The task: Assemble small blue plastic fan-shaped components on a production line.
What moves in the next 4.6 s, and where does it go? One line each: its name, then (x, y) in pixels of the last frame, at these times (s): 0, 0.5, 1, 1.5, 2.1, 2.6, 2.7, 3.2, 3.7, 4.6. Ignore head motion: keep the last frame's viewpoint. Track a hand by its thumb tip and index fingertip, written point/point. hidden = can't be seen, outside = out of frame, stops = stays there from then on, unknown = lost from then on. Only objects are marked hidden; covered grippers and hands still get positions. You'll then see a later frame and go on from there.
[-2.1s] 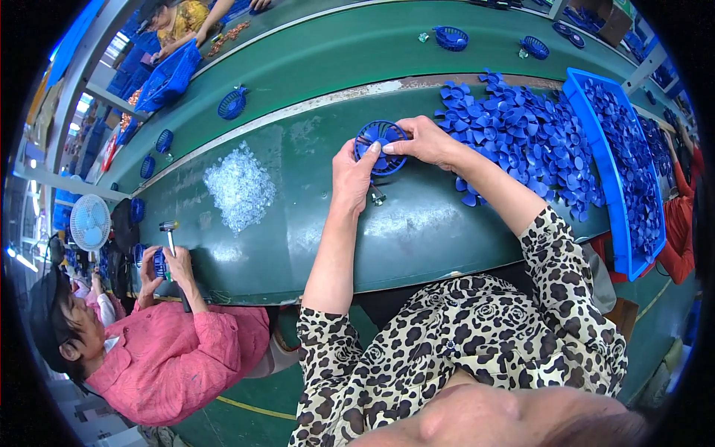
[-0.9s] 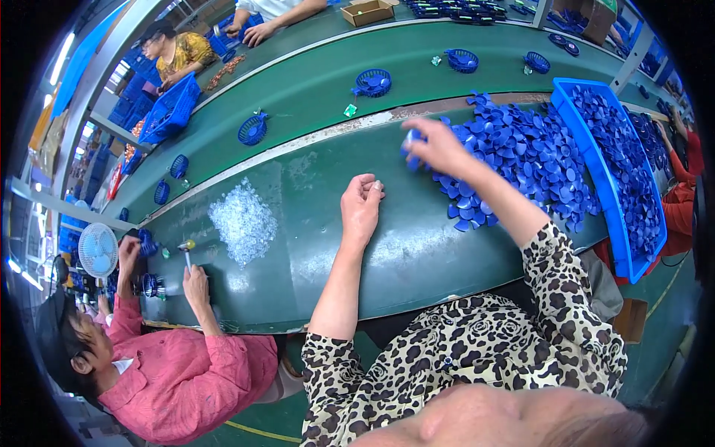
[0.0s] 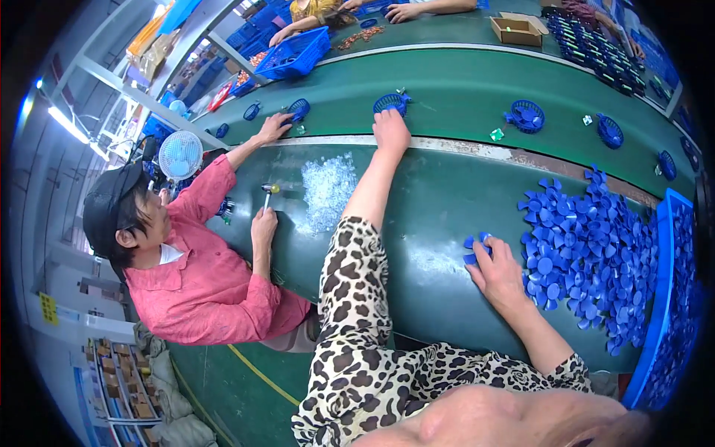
blue round fan housing: (390, 107) (442, 208) (452, 230) (452, 257) (444, 255) (462, 261) (465, 251) (503, 134) stops
blue plastic fan blade: (478, 249) (480, 260) (482, 291) (441, 289) (452, 249) (466, 255) (467, 245) (504, 133) stops
left hand: (400, 125)/(396, 114) (416, 195)/(425, 191) (448, 192)/(441, 191) (471, 204)/(486, 214) (487, 222)/(489, 218) (492, 233)/(489, 218) (480, 223)/(477, 208) (471, 211)/(472, 205) (481, 219)/(480, 212) (494, 242)/(498, 223)
right hand: (473, 270)/(477, 245) (475, 263)/(479, 240) (496, 276)/(496, 258) (486, 265)/(489, 243) (487, 241)/(491, 220) (493, 243)/(502, 232) (480, 236)/(493, 228) (533, 189)/(543, 163) (532, 201)/(534, 192) (498, 254)/(501, 232)

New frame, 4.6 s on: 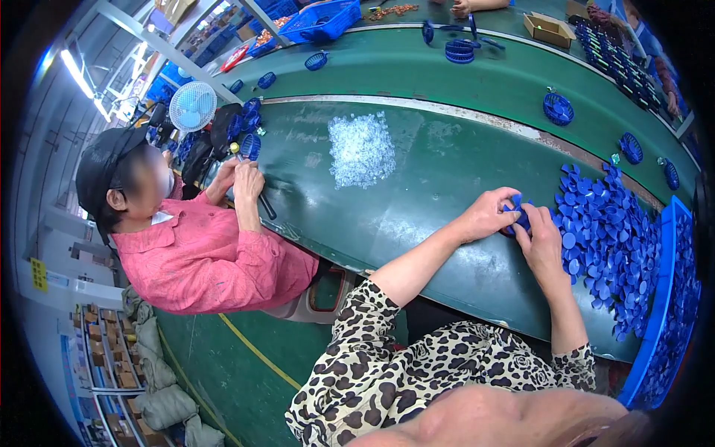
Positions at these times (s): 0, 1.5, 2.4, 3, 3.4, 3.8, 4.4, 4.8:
left hand: (519, 214)/(522, 198) (504, 198)/(504, 191) unknown
right hand: (521, 227)/(526, 206) (505, 232)/(515, 218) stops

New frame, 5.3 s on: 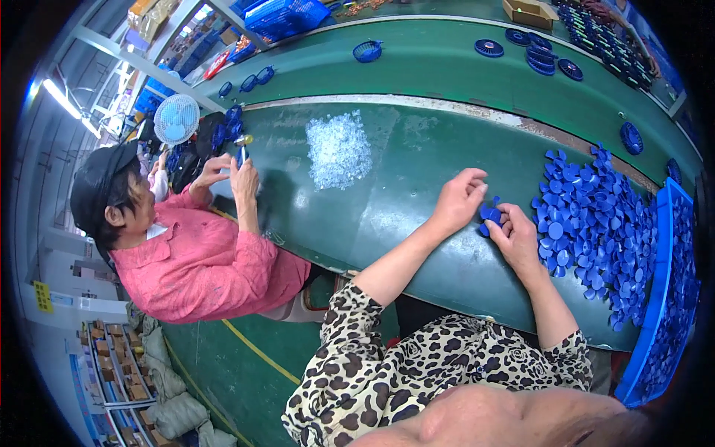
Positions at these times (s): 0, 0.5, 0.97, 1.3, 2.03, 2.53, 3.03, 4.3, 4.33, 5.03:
blue round fan housing: (368, 51) (368, 51) (420, 64) (490, 170) (504, 203) (498, 200) (504, 205) (605, 121) stops
blue plastic fan blade: (490, 216) (493, 199) (495, 194) (514, 212) (511, 220) (497, 200) (509, 203) (606, 119) stops
blue plastic fan blade: hidden hidden hidden hidden hidden hidden hidden (544, 150) (539, 152) (498, 184)
blue plastic fan blade: hidden hidden hidden hidden hidden hidden hidden (530, 173) (524, 174) (511, 177)
left hand: (485, 188)/(484, 177) (406, 78)/(395, 65) (410, 71)/(410, 67) (456, 167)/(466, 160) (492, 175)/(497, 186) (503, 190)/(502, 183) (496, 192)/(494, 184) (485, 182)/(485, 170) (485, 182)/(485, 171) (493, 184)/(490, 168)
right hand: (489, 227)/(499, 210) (491, 234)/(500, 218) (491, 239)/(501, 219) (492, 234)/(508, 213) (505, 222)/(515, 202) (506, 206)/(514, 185) (499, 199)/(514, 196) (547, 162)/(546, 142) (540, 163)/(539, 143) (507, 182)/(501, 177)

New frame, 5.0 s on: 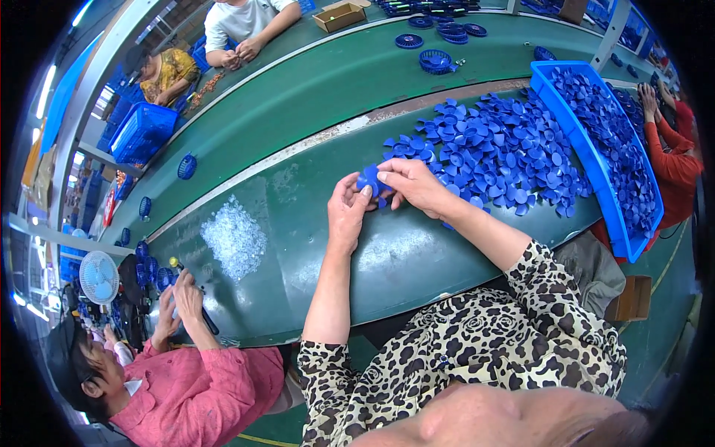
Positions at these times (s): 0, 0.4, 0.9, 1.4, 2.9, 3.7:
blue plastic fan blade: (374, 184) (375, 200) (381, 204) (378, 204) (378, 230) (374, 227)
left hand: (369, 188)/(361, 176) (370, 194)/(367, 188) (371, 197)/(373, 191) (357, 192)/(366, 191) (366, 212)/(358, 191) (169, 299)/(174, 294)
right hand: (379, 178)/(372, 177) (386, 205)/(382, 184) (384, 212)/(383, 189) (383, 212)/(380, 186) (382, 240)/(380, 219) (378, 236)/(377, 217)

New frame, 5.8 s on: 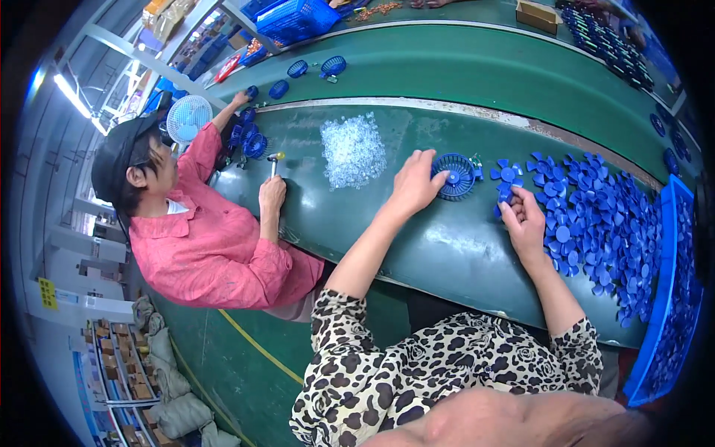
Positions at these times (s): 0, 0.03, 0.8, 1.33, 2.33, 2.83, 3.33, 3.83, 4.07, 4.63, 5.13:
blue round fan housing: (452, 177) (452, 177) (492, 176) (493, 175) (591, 94) stops
blue plastic fan blade: (505, 198) (503, 197) (497, 180) (494, 172) (588, 94) stops
blue round fan housing: (333, 67) (333, 67) (333, 67) (333, 67) (333, 67) (333, 67) (333, 67) (397, 58) (451, 75) (482, 187) (485, 184)
blue plastic fan blade: (507, 174) (507, 174) (507, 174) (507, 174) (507, 174) (503, 194) (493, 215) (492, 205) (502, 204) (517, 196) (497, 188)
left hand: (442, 173)/(435, 162) (443, 171)/(435, 160) (477, 153)/(493, 168) (492, 173)/(490, 160) (476, 166)/(472, 153) (477, 172)/(479, 162) (453, 112)/(444, 96) (403, 72)/(401, 72) (454, 103)/(451, 100) (464, 170)/(457, 161) (477, 159)/(487, 172)
right hand: (502, 208)/(511, 191) (503, 207)/(511, 190) (500, 198)/(507, 178) (513, 182)/(527, 166) (523, 150)/(526, 145) (498, 208)/(506, 192) (488, 229)/(497, 209) (490, 234)/(496, 212) (497, 227)/(506, 206) (507, 203)/(518, 186) (503, 199)/(510, 179)

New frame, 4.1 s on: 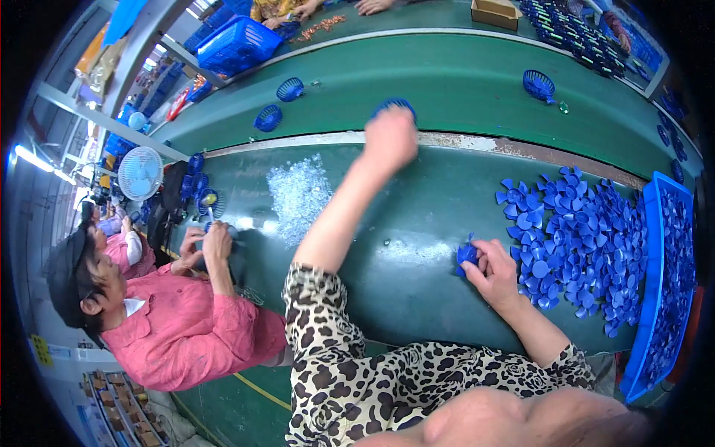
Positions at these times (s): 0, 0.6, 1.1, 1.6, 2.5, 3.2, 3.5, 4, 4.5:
blue round fan housing: (394, 114) (438, 238) (444, 244) (436, 243) (496, 120) stops
blue plastic fan blade: (467, 257) (481, 246) (459, 250) (440, 231) (497, 118) stops
blue plastic fan blade: hidden hidden hidden hidden (509, 191) (471, 243) (465, 267) (471, 275) (462, 270)
blue round fan housing: (290, 89) (290, 89) (290, 89) (290, 89) (290, 89) (290, 89) (290, 89) (360, 72) (391, 190)
blue round fan housing: (268, 117) (268, 117) (268, 117) (268, 117) (268, 117) (268, 117) (268, 117) (344, 92) (377, 168)
left hand: (404, 131)/(400, 128) (422, 207)/(414, 197) (434, 199)/(448, 210) (448, 212)/(446, 199) (448, 205)/(443, 193) (441, 204)/(434, 191) (395, 134)/(384, 116) (378, 79)/(375, 78) (428, 172)/(427, 165)
right hand: (464, 267)/(472, 245) (473, 244)/(484, 224) (468, 245)/(474, 224) (460, 230)/(465, 206) (508, 196)/(501, 170) (474, 241)/(474, 224) (465, 274)/(463, 259) (474, 278)/(471, 260) (468, 272)/(465, 257)

